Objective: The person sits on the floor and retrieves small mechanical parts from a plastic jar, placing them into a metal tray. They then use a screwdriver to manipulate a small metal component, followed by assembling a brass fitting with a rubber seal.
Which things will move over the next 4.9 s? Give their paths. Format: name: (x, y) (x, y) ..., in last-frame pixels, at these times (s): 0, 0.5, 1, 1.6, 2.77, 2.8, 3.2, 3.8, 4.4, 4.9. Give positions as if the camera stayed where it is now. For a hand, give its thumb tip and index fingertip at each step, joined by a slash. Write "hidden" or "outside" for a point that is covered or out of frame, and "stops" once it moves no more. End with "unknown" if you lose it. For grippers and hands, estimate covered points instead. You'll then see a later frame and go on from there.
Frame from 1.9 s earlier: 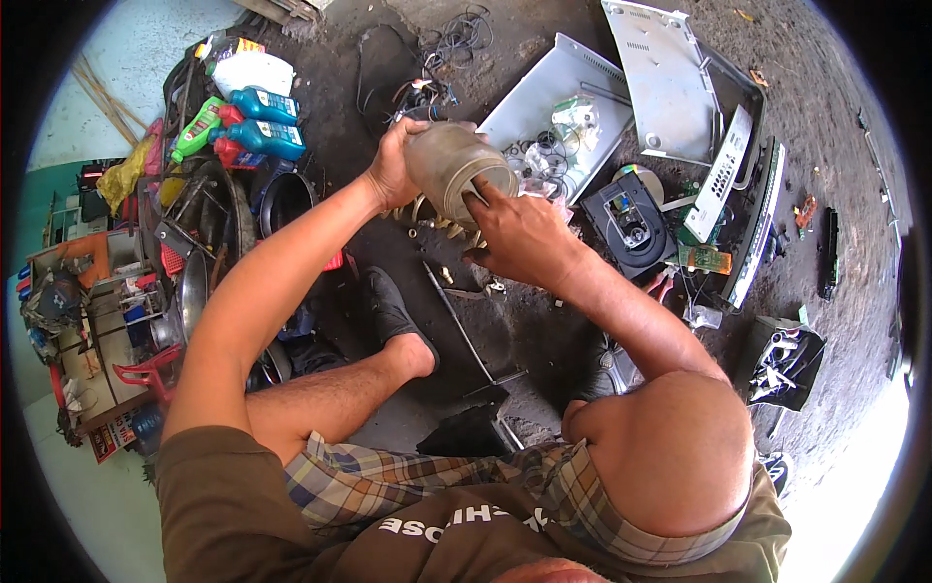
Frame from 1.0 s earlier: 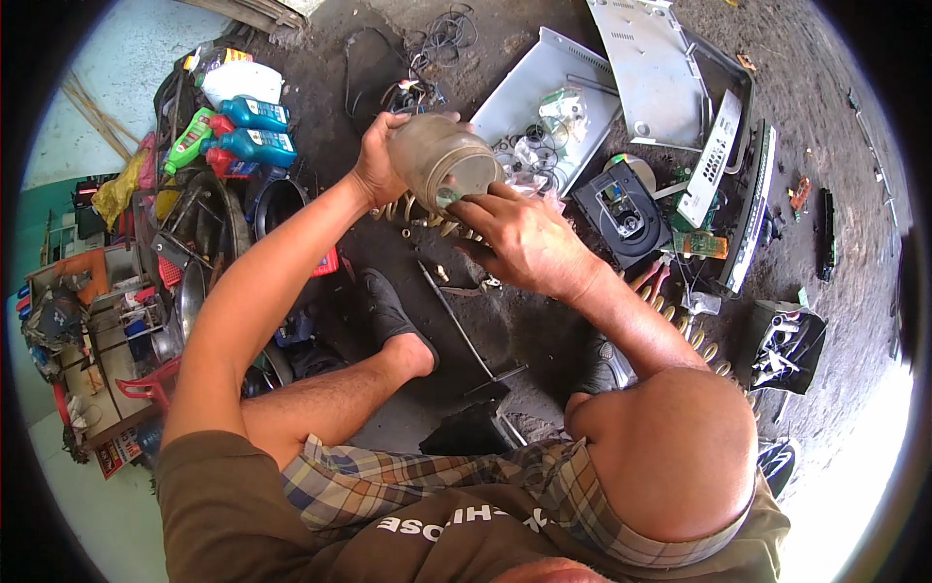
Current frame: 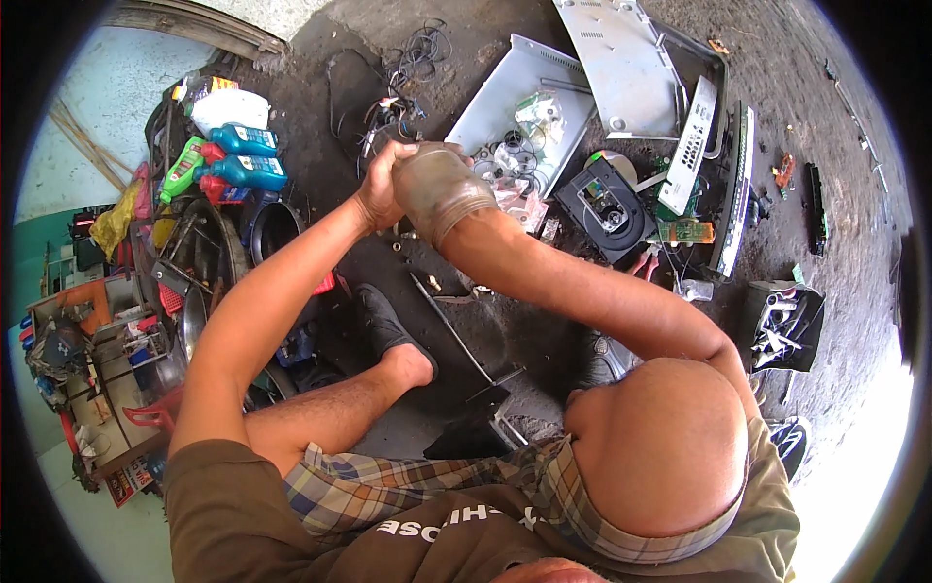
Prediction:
translucent plastic jar: (441, 189) (436, 222) (443, 240) (446, 239) (443, 228) (443, 228) (447, 238) (455, 224) (485, 56) (502, 64)
left hand: (410, 142)/(464, 151) (408, 173)/(452, 186) (421, 197)/(461, 211) (420, 201)/(463, 213) (413, 186)/(462, 196) (413, 186)/(462, 196) (417, 199)/(464, 210) (418, 186)/(464, 193) (472, 147)/(471, 142) (499, 173)/(493, 172)
right hand: (427, 208)/(424, 195) (479, 276)/(478, 274) (475, 280)/(472, 277) (464, 265)/(448, 248) (481, 217)/(463, 205) (481, 218)/(463, 204) (472, 247)/(465, 233) (480, 243)/(473, 227) (491, 76)/(492, 69) (510, 74)/(504, 75)

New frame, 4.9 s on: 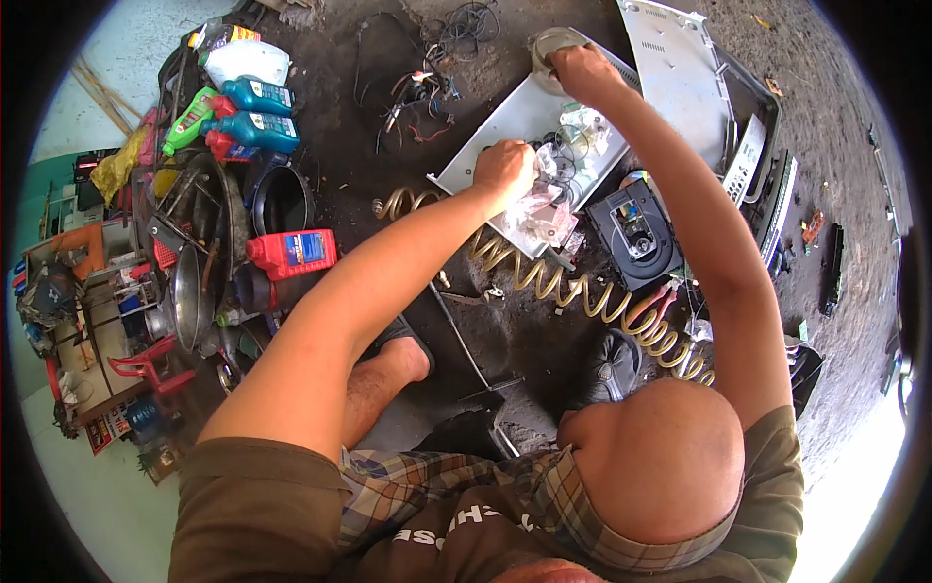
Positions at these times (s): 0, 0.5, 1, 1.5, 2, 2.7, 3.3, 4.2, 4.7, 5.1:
clear plastic bag with red print: (537, 220) (537, 220) (522, 216) (532, 149) (549, 131) (539, 155) (531, 167) stops
left hand: (533, 172)/(527, 169) (518, 156)/(508, 148) (449, 203)/(443, 194) (439, 220)/(435, 216) (440, 239)/(435, 226) (425, 235)/(422, 217) (391, 235)/(389, 228) (378, 252)/(392, 251) (399, 242)/(403, 243) (428, 232)/(435, 228)
right hand: (564, 70)/(557, 69) (558, 60)/(554, 41) (530, 227)/(516, 201) (550, 135)/(559, 118) (574, 119)/(582, 112) (550, 180)/(542, 138) (490, 286)/(477, 261) (451, 245)/(436, 224) (431, 252)/(438, 232) (414, 217)/(431, 193)

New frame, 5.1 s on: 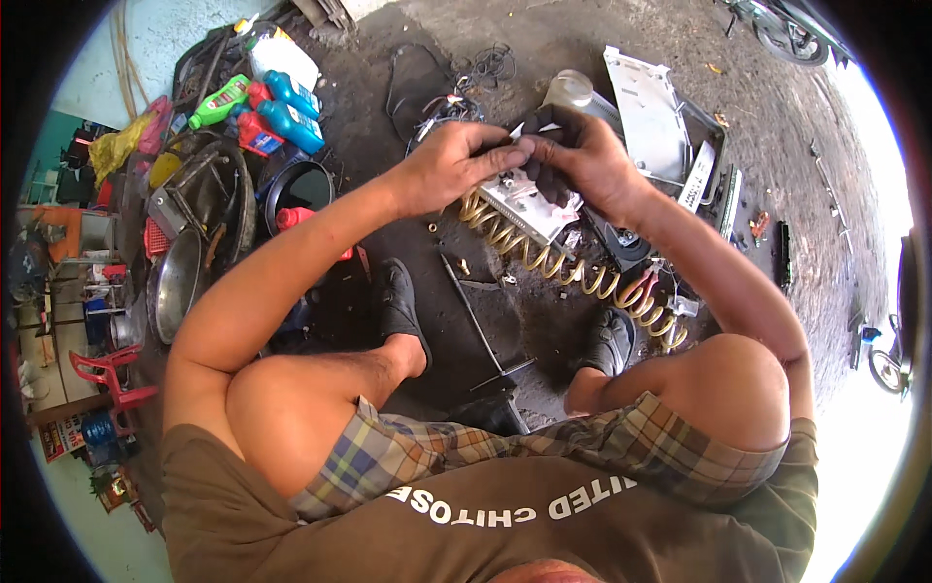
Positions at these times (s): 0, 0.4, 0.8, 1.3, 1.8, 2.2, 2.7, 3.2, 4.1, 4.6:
long T-handle screwdriver: (472, 315) (472, 315) (470, 310) (467, 310) (529, 147) (533, 159) (542, 164) (549, 166) (573, 158) (547, 222)
small cylindrical metal fitting: hidden (465, 95) (453, 64) (415, 89) (336, 65) (329, 87) (337, 72) (341, 72) (370, 81) (404, 92)
left hand: (525, 157)/(516, 167) (502, 61)/(496, 92) (478, 28)/(483, 69) (399, 37)/(430, 101) (327, 26)/(348, 67) (326, 55)/(341, 79) (325, 40)/(345, 73) (326, 39)/(351, 71) (363, 51)/(377, 82) (409, 70)/(409, 110)
right hand: (521, 143)/(519, 141) (504, 39)/(511, 84) (468, 335)/(475, 331) (475, 321)/(479, 312) (566, 181)/(565, 163) (601, 202)/(583, 183) (604, 208)/(582, 188) (610, 208)/(592, 187) (608, 188)/(600, 160) (570, 251)/(578, 239)

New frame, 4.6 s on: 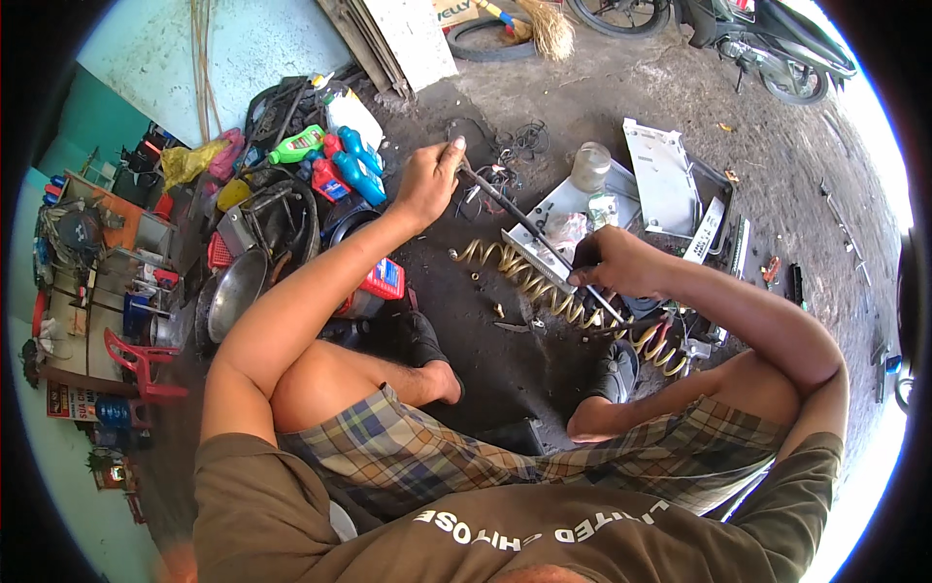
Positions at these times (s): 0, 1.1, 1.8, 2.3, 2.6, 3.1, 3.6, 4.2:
long T-handle screwdriver: (555, 252) (550, 260) (578, 211) (552, 195) (544, 199) (548, 199) (557, 193) (562, 190)
small cylindrical metal fitting: (456, 156) (466, 171) (482, 173) (505, 181) (509, 180) (507, 181) (504, 181) (502, 170)
left hand: (459, 140)/(459, 170) (470, 151)/(467, 183) (478, 151)/(496, 169) (498, 159)/(514, 166) (501, 159)/(517, 169) (501, 161)/(514, 175) (503, 156)/(525, 170) (495, 142)/(504, 172)
right hand: (577, 281)/(585, 274) (557, 283)/(566, 278) (539, 213)/(552, 231) (507, 191)/(517, 195) (503, 193)/(511, 186) (508, 196)/(518, 187) (522, 194)/(523, 186) (523, 198)/(524, 189)

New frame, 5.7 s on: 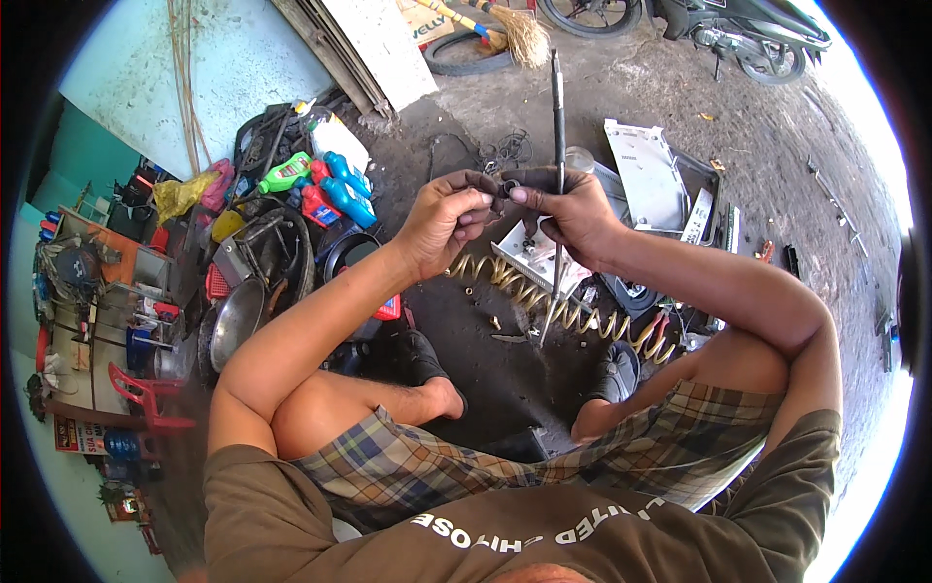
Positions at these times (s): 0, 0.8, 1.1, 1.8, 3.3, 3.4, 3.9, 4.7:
long T-handle screwdriver: (559, 197) (560, 199) (561, 199) (561, 202) (554, 209) (560, 214) (562, 224) (561, 223)
small cylindrical metal fitting: hidden (470, 184) (471, 181) (476, 191) hidden hidden hidden (479, 318)
black rubber seal ring: (510, 188) (512, 182) (510, 181) (511, 195) (510, 207) (514, 206) (520, 217) (520, 215)
left hand: (488, 194)/(498, 189) (514, 198)/(511, 183) (510, 196)/(508, 180) (507, 206)/(507, 195) (490, 297)/(484, 297) (491, 305)/(486, 305) (470, 303)/(477, 300) (467, 316)/(472, 300)
right hand: (513, 191)/(510, 186) (514, 179)/(521, 198) (515, 179)/(522, 198) (518, 194)/(518, 202) (519, 209)/(522, 212) (517, 211)/(522, 213) (523, 220)/(529, 224) (527, 219)/(529, 222)

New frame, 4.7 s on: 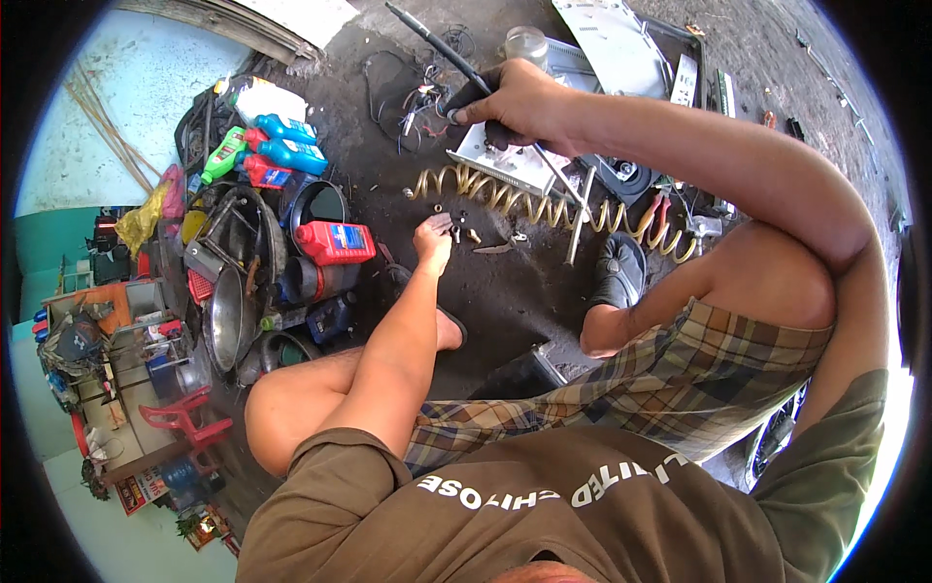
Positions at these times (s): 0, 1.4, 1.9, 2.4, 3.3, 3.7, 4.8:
long T-handle screwdriver: (507, 114) (495, 114) (515, 108) (532, 136) (528, 145) (499, 134) (486, 78)
black rubber seal ring: (453, 117) (429, 109) (459, 108) (494, 148) (486, 149) (473, 142) (396, 107)
left hand: (447, 234)/(448, 215) (413, 164)/(408, 160) (402, 200)/(404, 192) (444, 237)/(445, 231) (451, 230)/(451, 226) (405, 158)/(409, 155) (367, 105)/(376, 92)
right hand: (461, 120)/(467, 122) (431, 113)/(451, 120) (459, 110)/(472, 113) (495, 146)/(504, 151) (486, 147)/(494, 152) (449, 124)/(460, 139) (402, 91)/(407, 97)

